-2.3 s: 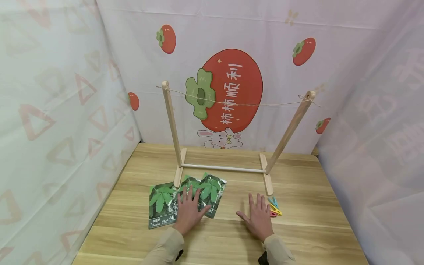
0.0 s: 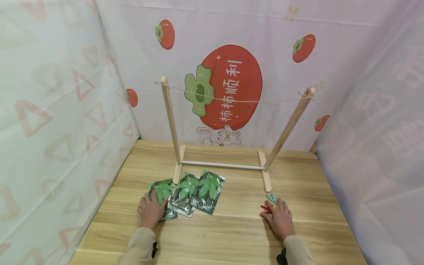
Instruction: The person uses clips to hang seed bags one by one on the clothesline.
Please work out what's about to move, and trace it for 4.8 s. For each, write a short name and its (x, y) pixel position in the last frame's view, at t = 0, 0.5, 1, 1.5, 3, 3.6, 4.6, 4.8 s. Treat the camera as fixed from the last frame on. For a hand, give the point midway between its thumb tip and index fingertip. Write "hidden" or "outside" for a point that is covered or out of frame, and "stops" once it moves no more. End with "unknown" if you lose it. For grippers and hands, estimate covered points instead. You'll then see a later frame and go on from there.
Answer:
green seed bag: (163, 200) (163, 201) (162, 200) (160, 200) (154, 202) (151, 200) (152, 182) (154, 178)
red clothes clip: (266, 210) (266, 210) (267, 210) (267, 208) (268, 204) (269, 200) (270, 181) (272, 177)
left hand: (158, 196) (154, 199) (152, 200) (150, 199) (139, 201) (135, 198) (136, 180) (138, 176)
right hand: (264, 209) (263, 208) (262, 209) (262, 209) (263, 206) (264, 201) (266, 182) (268, 179)

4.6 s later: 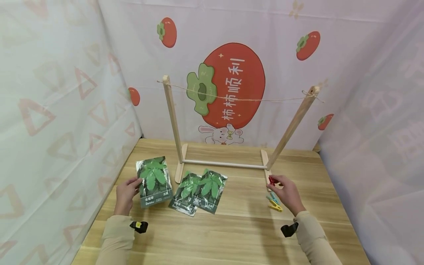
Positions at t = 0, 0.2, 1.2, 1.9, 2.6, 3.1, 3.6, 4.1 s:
green seed bag: (154, 181) (157, 177) (159, 161) (166, 149) (174, 138) (181, 133) (189, 126) (193, 124)
red clothes clip: (273, 180) (274, 177) (274, 158) (276, 141) (269, 125) (257, 113) (244, 103) (224, 93)
left hand: (139, 179) (141, 175) (143, 158) (150, 146) (158, 135) (165, 129) (173, 122) (178, 119)
right hand: (269, 182) (270, 178) (272, 159) (278, 142) (273, 124) (261, 110) (247, 97) (227, 85)

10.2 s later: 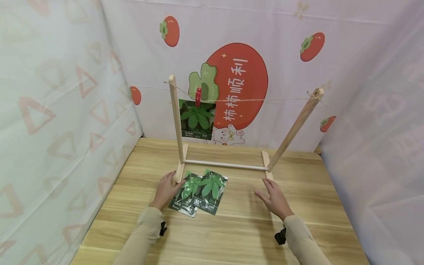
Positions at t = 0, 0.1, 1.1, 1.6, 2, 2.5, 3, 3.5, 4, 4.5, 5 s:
green seed bag: (186, 194) (186, 194) (186, 194) (188, 195) (189, 195) (188, 196) (184, 198) (178, 194) (176, 188) (179, 180) (184, 174)
light blue clothes clip: (274, 200) (274, 200) (274, 200) (273, 199) (272, 198) (273, 198) (274, 199) (273, 197) (273, 194) (273, 187) (273, 176)
left hand: (179, 177) (179, 178) (178, 187) (180, 191) (184, 191) (181, 191) (178, 192) (169, 188) (165, 184) (168, 177) (171, 172)
right hand: (260, 186) (264, 190) (274, 199) (271, 198) (270, 199) (271, 198) (270, 200) (270, 197) (269, 194) (267, 186) (268, 178)

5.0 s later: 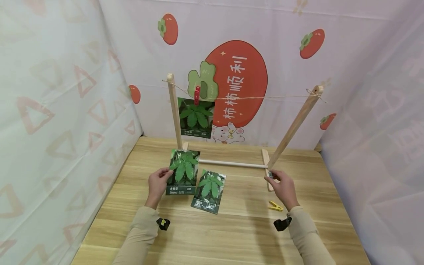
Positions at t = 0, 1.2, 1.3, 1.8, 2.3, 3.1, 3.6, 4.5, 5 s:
green seed bag: (183, 173) (193, 159) (194, 157) (204, 146) (214, 141) (224, 136) (228, 134) (233, 130) (236, 128)
light blue clothes clip: (272, 174) (273, 154) (273, 152) (274, 145) (271, 135) (268, 121) (263, 113) (253, 93) (243, 92)
left hand: (171, 171) (180, 158) (181, 156) (191, 146) (200, 140) (210, 135) (214, 133) (218, 129) (222, 127)
right hand: (268, 176) (273, 155) (273, 153) (274, 146) (273, 134) (269, 120) (266, 110) (254, 86) (243, 85)

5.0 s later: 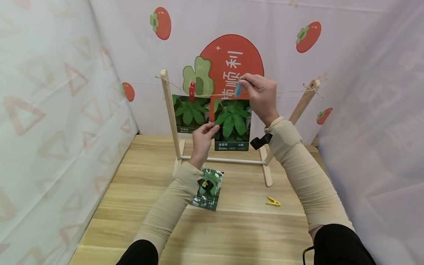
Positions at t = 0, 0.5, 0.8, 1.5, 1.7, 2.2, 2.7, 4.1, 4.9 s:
light blue clothes clip: (239, 88) (235, 96) stops
left hand: (218, 124) (219, 123) (219, 124) (215, 127) (214, 128) (213, 131) (210, 139) (200, 164) (204, 176)
right hand: (239, 81) (234, 88) (234, 89) (241, 97) (248, 102) (259, 122) (263, 139) (265, 180) (265, 197)

